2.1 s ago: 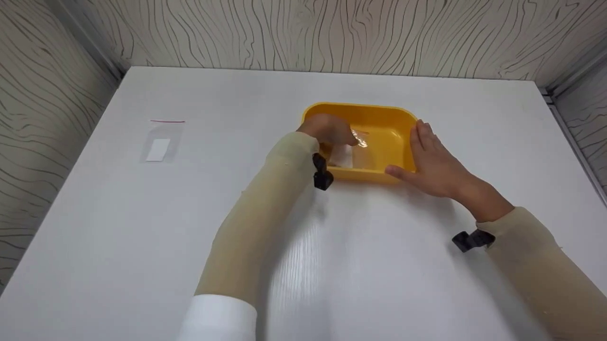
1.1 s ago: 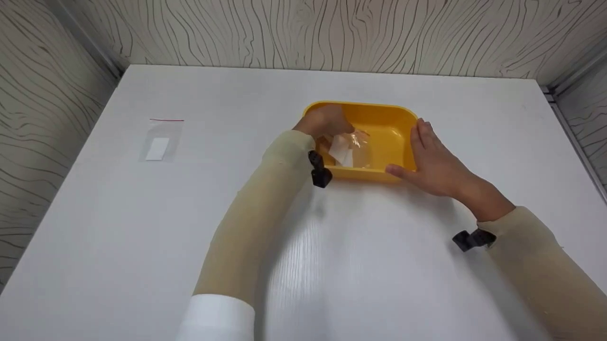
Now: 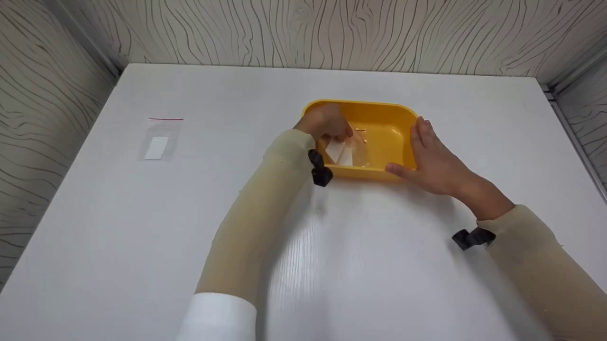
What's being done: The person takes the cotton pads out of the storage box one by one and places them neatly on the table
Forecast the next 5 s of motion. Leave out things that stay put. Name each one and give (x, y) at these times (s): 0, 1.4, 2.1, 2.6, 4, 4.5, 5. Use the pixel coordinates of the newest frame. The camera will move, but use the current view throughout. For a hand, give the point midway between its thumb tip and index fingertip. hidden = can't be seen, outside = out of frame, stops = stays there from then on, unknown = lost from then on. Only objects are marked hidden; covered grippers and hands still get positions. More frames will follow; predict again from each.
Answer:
clear zip bag with white cotton pad: (342, 146) (343, 144) (344, 140) (344, 134) (338, 125) (333, 122) (327, 121)
left hand: (352, 146) (350, 144) (351, 141) (351, 136) (346, 126) (341, 123) (336, 122)

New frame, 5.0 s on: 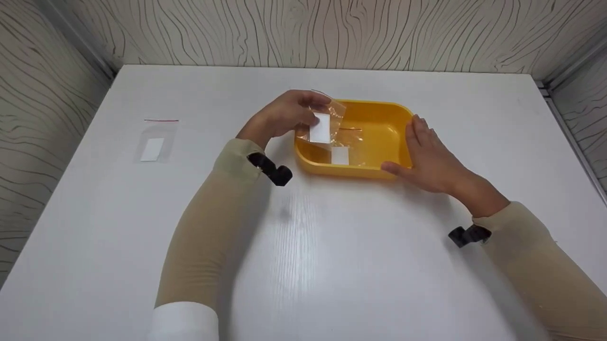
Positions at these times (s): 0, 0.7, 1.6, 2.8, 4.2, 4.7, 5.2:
clear zip bag with white cotton pad: (322, 121) (308, 114) (273, 114) (229, 119) (208, 133) (211, 135) (211, 137)
left hand: (331, 122) (314, 115) (283, 116) (237, 120) (218, 130) (219, 132) (214, 135)

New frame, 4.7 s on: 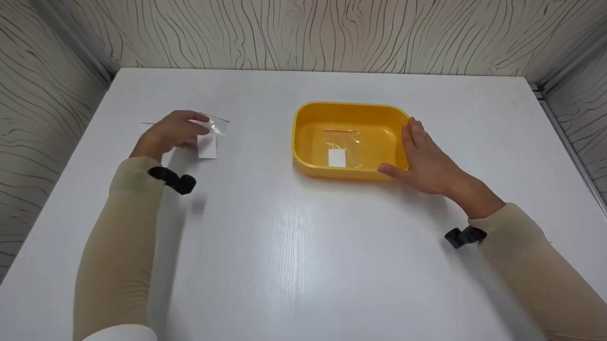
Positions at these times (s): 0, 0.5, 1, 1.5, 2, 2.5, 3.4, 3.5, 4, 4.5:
left hand: (217, 134) (211, 138) (208, 139) (205, 135) (204, 129) (211, 121) (224, 117) (226, 117) (237, 116) (244, 115)

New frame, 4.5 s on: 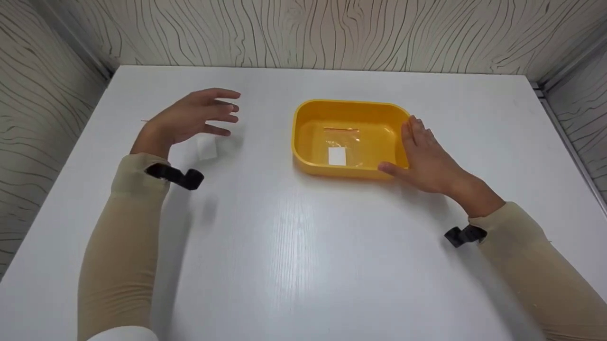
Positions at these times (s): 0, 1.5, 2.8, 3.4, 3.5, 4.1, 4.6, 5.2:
left hand: (244, 113) (300, 95) (342, 114) (345, 133) (344, 134) (343, 137) (348, 143) (349, 148)

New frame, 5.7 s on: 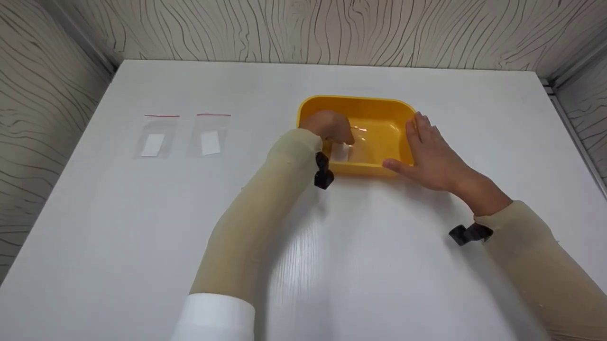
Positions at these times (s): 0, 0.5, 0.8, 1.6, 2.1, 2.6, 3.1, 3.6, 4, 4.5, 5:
left hand: (353, 148) (357, 145) (361, 148) (358, 151) (357, 148) (344, 142) (345, 143) (346, 143) (354, 138) (351, 141) (355, 135)

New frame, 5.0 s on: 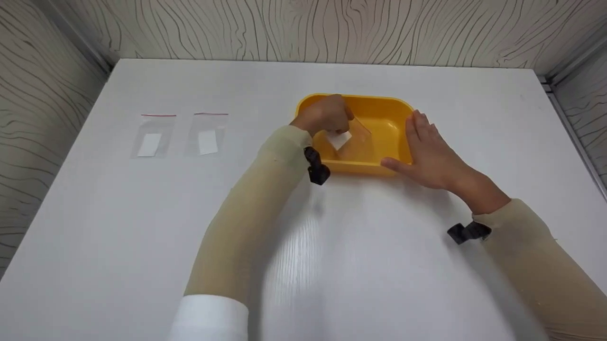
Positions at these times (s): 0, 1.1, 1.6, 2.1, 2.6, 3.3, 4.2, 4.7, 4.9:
clear zip bag with white cotton pad: (348, 137) (351, 132) (351, 131) (351, 130) (349, 128) (344, 128) (332, 123) (321, 118) (315, 116)
left hand: (353, 134) (357, 127) (356, 128) (356, 127) (354, 126) (350, 125) (337, 120) (325, 115) (318, 113)

